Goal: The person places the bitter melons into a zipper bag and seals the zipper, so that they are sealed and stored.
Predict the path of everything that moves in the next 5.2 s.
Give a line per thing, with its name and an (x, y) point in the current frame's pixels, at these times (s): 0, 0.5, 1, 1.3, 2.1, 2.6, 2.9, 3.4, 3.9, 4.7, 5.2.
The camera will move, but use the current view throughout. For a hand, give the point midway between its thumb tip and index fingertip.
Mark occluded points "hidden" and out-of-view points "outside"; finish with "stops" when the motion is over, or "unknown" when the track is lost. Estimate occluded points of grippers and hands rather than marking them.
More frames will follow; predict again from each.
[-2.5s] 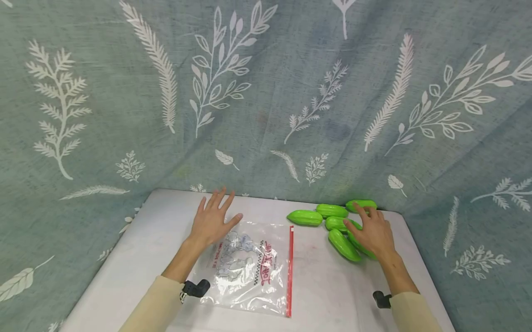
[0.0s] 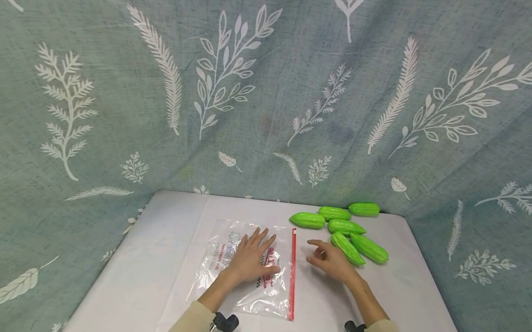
left hand: (267, 251) (268, 257) (268, 260) (268, 259) (268, 262) (265, 258) (265, 257) (265, 256) (264, 253) (270, 255) (278, 257)
right hand: (297, 249) (291, 253) (289, 255) (289, 255) (286, 257) (286, 258) (285, 259) stops

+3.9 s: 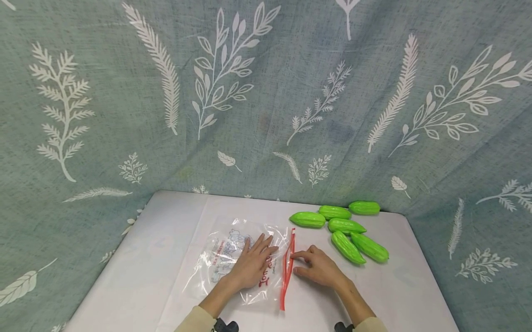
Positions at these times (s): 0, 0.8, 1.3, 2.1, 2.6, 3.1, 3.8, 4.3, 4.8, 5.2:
left hand: (264, 253) (270, 255) (278, 257) (275, 259) (277, 260) (277, 261) (274, 255) stops

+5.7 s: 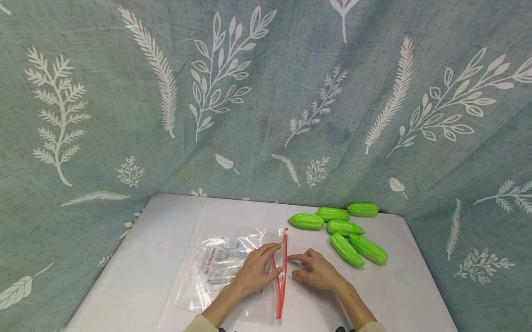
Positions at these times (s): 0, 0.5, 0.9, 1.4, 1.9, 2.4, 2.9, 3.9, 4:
left hand: (272, 255) (272, 255) (268, 261) (270, 262) (267, 259) (265, 265) (267, 265) (260, 251) (259, 251)

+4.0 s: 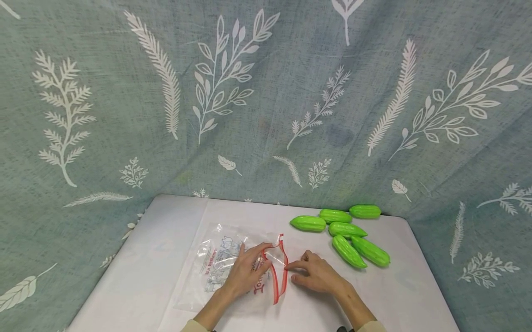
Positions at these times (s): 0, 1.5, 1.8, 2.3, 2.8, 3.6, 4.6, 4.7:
clear plastic bag with red zipper: (234, 268) (237, 272) (237, 271) stops

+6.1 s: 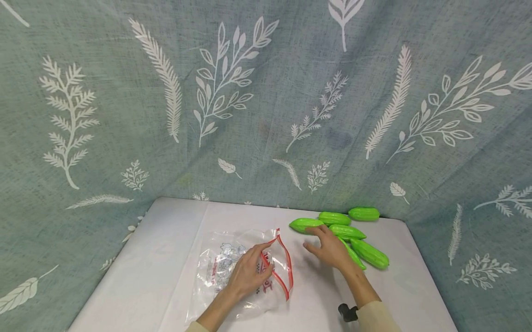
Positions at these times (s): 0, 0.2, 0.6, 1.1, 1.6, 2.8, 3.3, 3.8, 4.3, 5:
green bitter melon: (308, 226) (308, 226) (308, 226) (308, 226) (307, 225) (307, 225) (309, 225) (312, 226) (314, 232) (317, 240)
right hand: (294, 236) (297, 228) (300, 224) (301, 222) (301, 225) (299, 225) (303, 225) (306, 226) (308, 232) (311, 240)

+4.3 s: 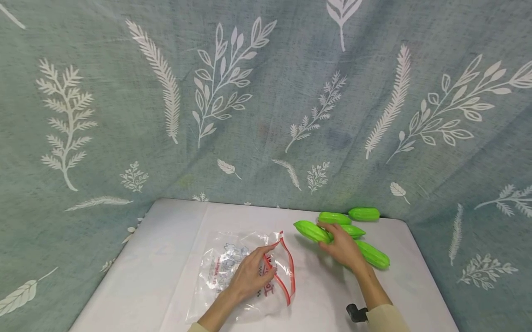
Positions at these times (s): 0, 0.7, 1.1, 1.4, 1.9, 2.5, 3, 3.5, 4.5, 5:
green bitter melon: (313, 232) (317, 241) (315, 242) (315, 241) (312, 242) (308, 244) (306, 247) (304, 249) (300, 253) (294, 254)
right hand: (308, 232) (311, 241) (308, 242) (308, 243) (306, 243) (303, 245) (302, 248) (300, 249) (295, 253) (290, 254)

